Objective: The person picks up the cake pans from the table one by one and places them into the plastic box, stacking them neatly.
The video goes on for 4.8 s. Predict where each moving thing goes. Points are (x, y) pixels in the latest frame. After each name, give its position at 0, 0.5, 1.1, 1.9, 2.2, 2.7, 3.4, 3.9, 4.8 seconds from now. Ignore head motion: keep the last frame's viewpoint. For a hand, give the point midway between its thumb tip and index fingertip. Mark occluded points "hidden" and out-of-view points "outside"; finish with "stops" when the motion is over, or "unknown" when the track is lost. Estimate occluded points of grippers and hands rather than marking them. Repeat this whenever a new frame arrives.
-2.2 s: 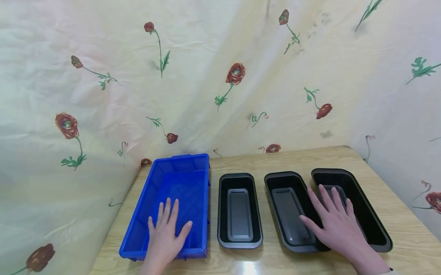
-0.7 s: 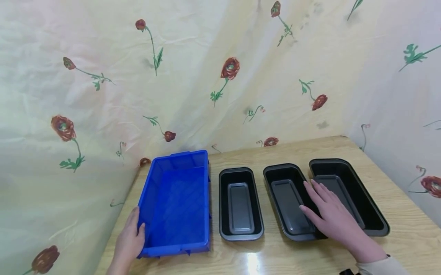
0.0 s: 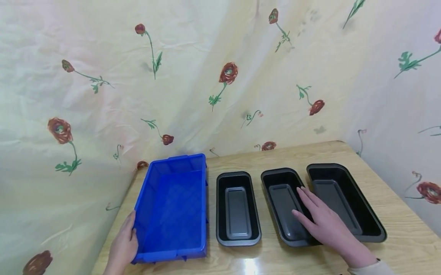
right hand: (302, 200) (300, 201) (288, 205) (271, 213) (266, 219) (262, 222) (263, 218) (262, 215) (266, 213)

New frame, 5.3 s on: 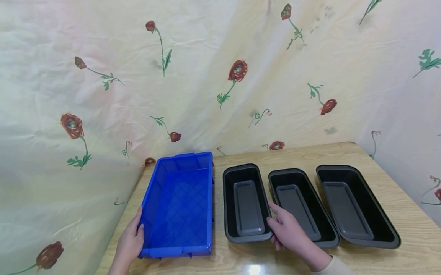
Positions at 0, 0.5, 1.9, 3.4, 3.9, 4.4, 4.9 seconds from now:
small black loaf pan: (246, 203) (245, 200) (237, 191) (214, 191) (205, 190) (198, 193) (192, 195)
right hand: (274, 209) (273, 205) (265, 196) (240, 192) (232, 192) (224, 195) (215, 195)

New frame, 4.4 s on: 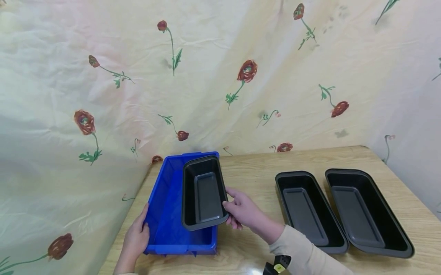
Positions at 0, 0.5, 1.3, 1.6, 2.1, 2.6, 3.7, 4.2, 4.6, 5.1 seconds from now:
small black loaf pan: (204, 192) (198, 194) (190, 195) (190, 196) (190, 200) stops
right hand: (230, 195) (222, 195) (215, 196) (214, 197) (213, 199) (209, 199) (207, 210) (208, 214) (209, 218) (209, 219)

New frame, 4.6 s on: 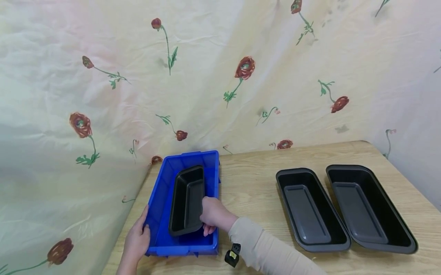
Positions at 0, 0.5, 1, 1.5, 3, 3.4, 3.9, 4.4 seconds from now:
right hand: (210, 219) (210, 219) (207, 209) (209, 214) (273, 221) (289, 220) (309, 223) (330, 225)

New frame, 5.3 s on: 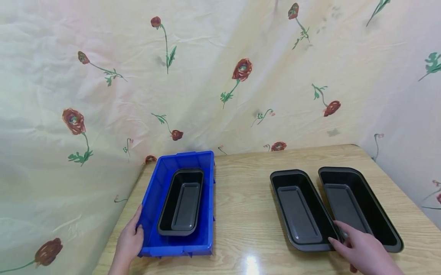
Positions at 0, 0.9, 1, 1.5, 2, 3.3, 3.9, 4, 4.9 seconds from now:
medium black loaf pan: (304, 209) (303, 209) (303, 209) (302, 209) (299, 209) (296, 206) (289, 200) (287, 200) (269, 194)
right hand: (338, 232) (337, 228) (337, 229) (334, 229) (335, 226) (332, 222) (323, 216) (322, 215) (302, 207)

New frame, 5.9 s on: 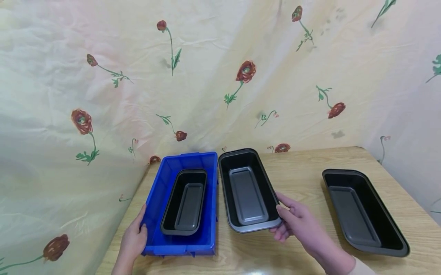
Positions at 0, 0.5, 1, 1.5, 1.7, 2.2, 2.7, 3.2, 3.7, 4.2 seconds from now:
medium black loaf pan: (248, 190) (239, 188) (230, 189) (220, 192) (217, 194) (210, 194) (203, 195) (198, 195) (193, 196) (189, 198)
right hand: (280, 199) (270, 196) (259, 195) (250, 197) (247, 197) (239, 196) (230, 197) (223, 197) (218, 197) (210, 198)

